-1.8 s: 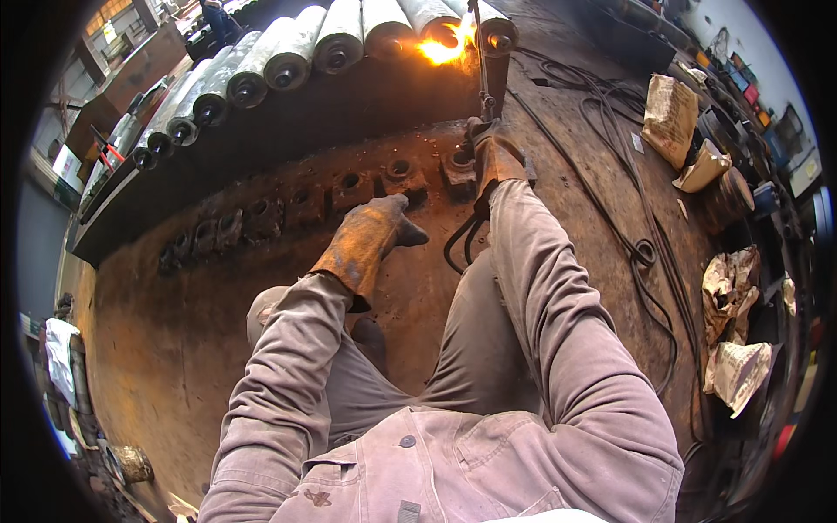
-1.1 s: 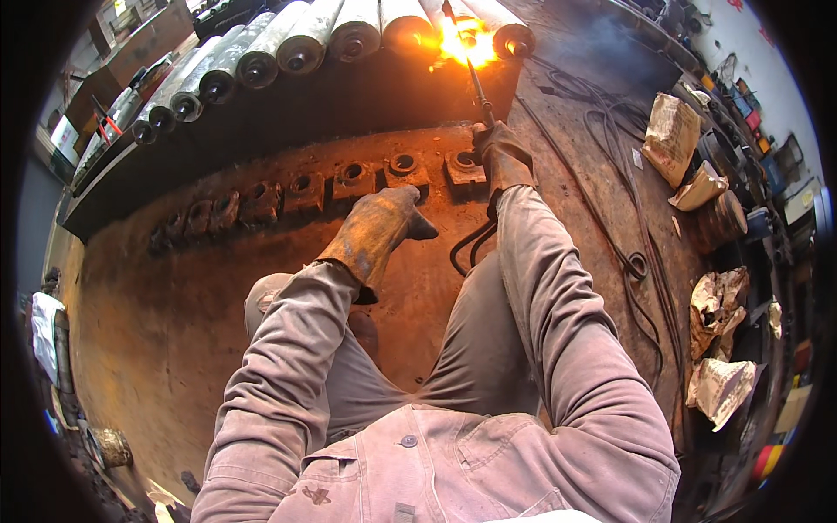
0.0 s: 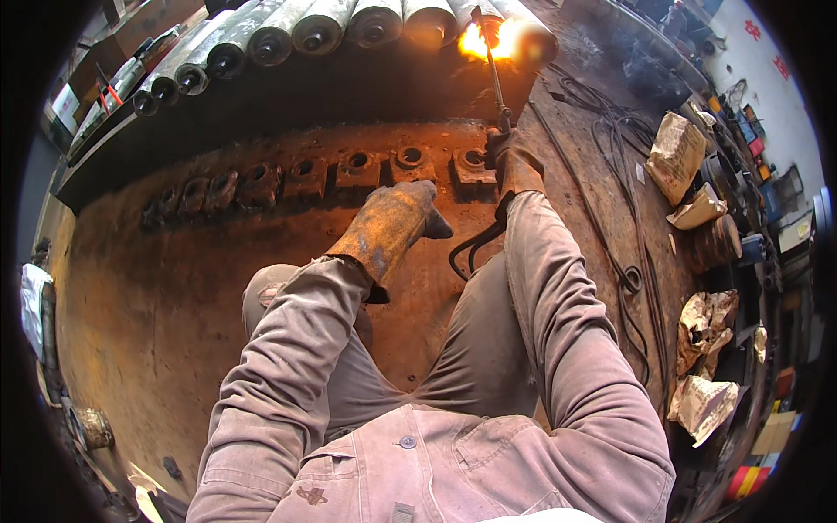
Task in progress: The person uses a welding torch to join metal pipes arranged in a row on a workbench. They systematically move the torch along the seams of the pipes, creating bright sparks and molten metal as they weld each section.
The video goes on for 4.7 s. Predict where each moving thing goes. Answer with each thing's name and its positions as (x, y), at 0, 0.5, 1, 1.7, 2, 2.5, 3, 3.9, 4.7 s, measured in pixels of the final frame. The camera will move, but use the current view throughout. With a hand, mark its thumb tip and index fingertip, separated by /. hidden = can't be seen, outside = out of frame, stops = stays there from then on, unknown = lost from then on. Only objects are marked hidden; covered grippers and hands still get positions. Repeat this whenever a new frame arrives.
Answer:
gas welding torch: (502, 107) (505, 106) (503, 108) (498, 110) (501, 105) (417, 72) (380, 95) (444, 107) (481, 100)
left hand: (443, 235)/(424, 198) (446, 233)/(426, 196) (448, 194)/(434, 170) (428, 201)/(416, 174) (433, 191)/(421, 164) (452, 188)/(442, 157) (440, 198)/(432, 165) (440, 200)/(436, 163) (445, 210)/(451, 187)
right hand: (503, 149)/(509, 144) (504, 144)/(509, 147) (492, 143)/(503, 144) (494, 138)/(501, 138) (497, 144)/(504, 136) (485, 189)/(485, 167) (466, 202)/(462, 175) (462, 190)/(455, 156) (461, 193)/(452, 157)

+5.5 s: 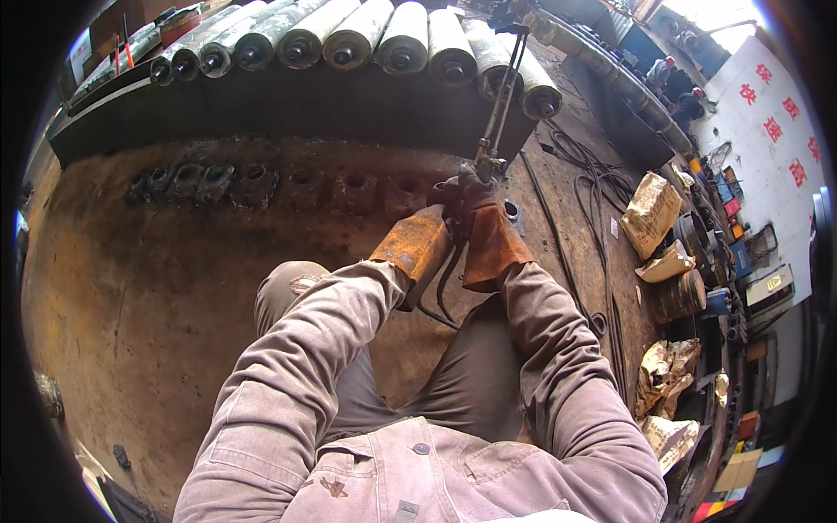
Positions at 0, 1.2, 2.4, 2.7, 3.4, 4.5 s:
gas welding torch: (488, 144) (500, 152) stops
left hand: (465, 228)/(451, 221) (473, 224)/(437, 213) (461, 239)/(420, 230) (458, 246)/(420, 228) (457, 250)/(418, 233) (459, 247)/(417, 237)
right hand: (461, 228)/(459, 198) (475, 206)/(477, 188) (493, 202)/(499, 190) (492, 203)/(498, 192) (493, 204)/(498, 195) (493, 207)/(496, 199)

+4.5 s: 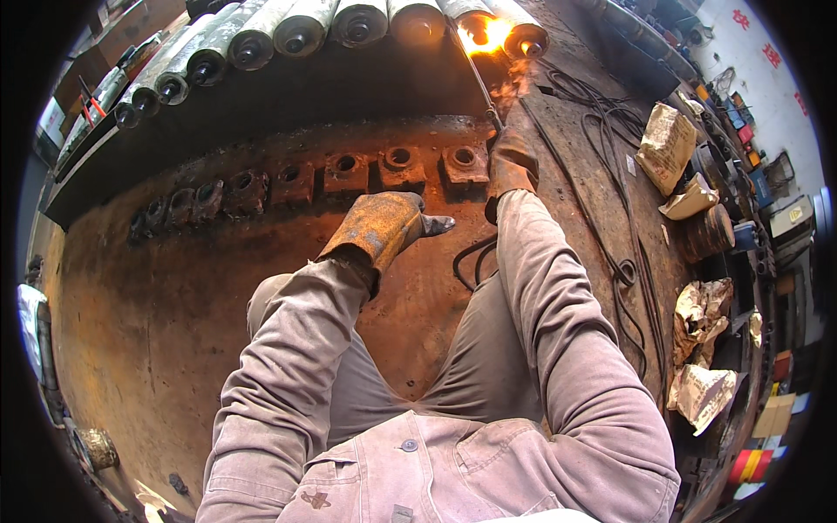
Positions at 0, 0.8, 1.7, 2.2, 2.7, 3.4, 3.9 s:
gas welding torch: (492, 110) (492, 111) (500, 101) (505, 99) (496, 102) (494, 102) (510, 103)
right hand: (494, 163)/(496, 154) (496, 169)/(496, 162) (499, 163)/(501, 154) (505, 165)/(507, 154) (498, 158)/(498, 152) (493, 132)/(494, 126) (498, 152)/(503, 140)

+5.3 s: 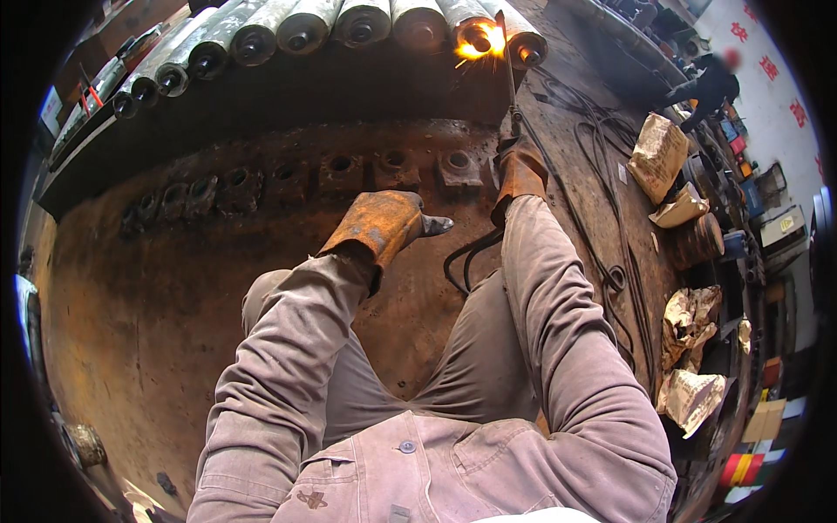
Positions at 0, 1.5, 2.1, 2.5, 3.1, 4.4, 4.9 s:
right hand: (502, 195)/(510, 153) (500, 161)/(506, 151) (504, 156)/(507, 141) (500, 154)/(504, 141) (498, 153)/(503, 142) (493, 156)/(497, 151) (490, 166)/(491, 164)

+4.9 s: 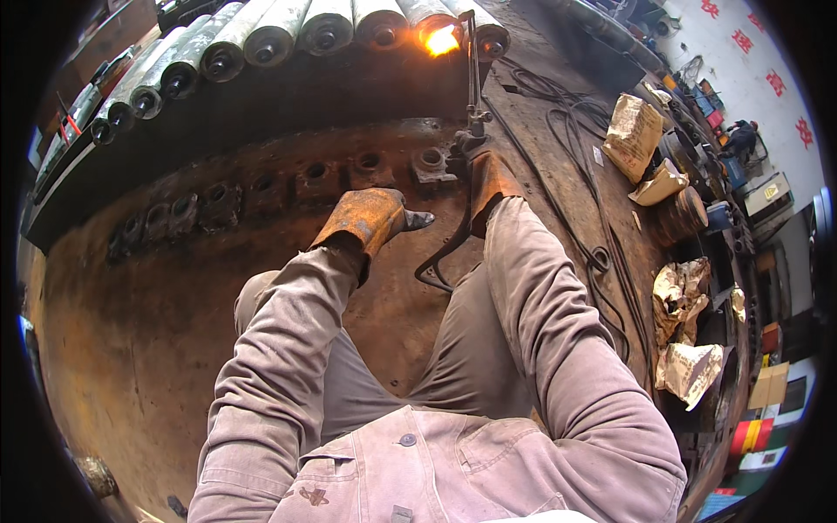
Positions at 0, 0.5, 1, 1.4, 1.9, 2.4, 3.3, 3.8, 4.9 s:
gas welding torch: (473, 112) (471, 117) (466, 116) (465, 110) (459, 112) (461, 114) (437, 95) (432, 98) (430, 97)
left hand: (430, 218)/(390, 213) (422, 219)/(385, 213) (413, 214)/(382, 212) (396, 178)/(364, 183) (372, 173)/(337, 185) (383, 182)/(347, 185) (395, 196)/(355, 196) (402, 198)/(361, 202) (403, 204)/(364, 202)
right hand: (461, 159)/(462, 157) (444, 157)/(441, 160) (441, 156)/(438, 161) (430, 141)/(425, 149) (425, 135)/(418, 145) (423, 128)/(416, 141) (424, 118)/(422, 138) (423, 122)/(425, 141) (416, 126)/(430, 137)

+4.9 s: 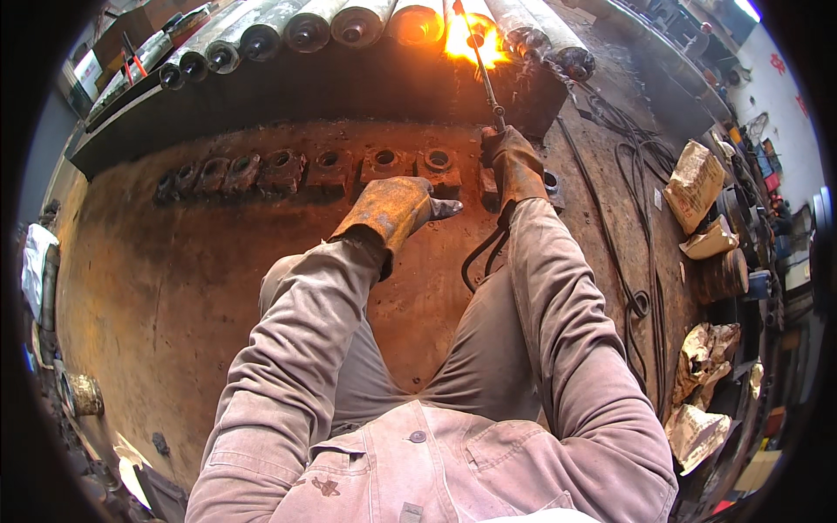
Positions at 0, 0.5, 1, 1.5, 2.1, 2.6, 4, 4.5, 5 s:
left hand: (456, 208)/(417, 200) (451, 209)/(410, 205) (446, 203)/(413, 197) (443, 190)/(408, 186) (420, 197)/(405, 189) (430, 204)/(409, 199) (428, 201)/(402, 196) (417, 200)/(404, 195) (442, 208)/(405, 195)
right hand: (478, 134)/(490, 148) (476, 130)/(486, 145) (488, 132)/(491, 141) (501, 132)/(508, 151) (495, 124)/(500, 142) (488, 122)/(497, 141) (485, 126)/(489, 147) stops

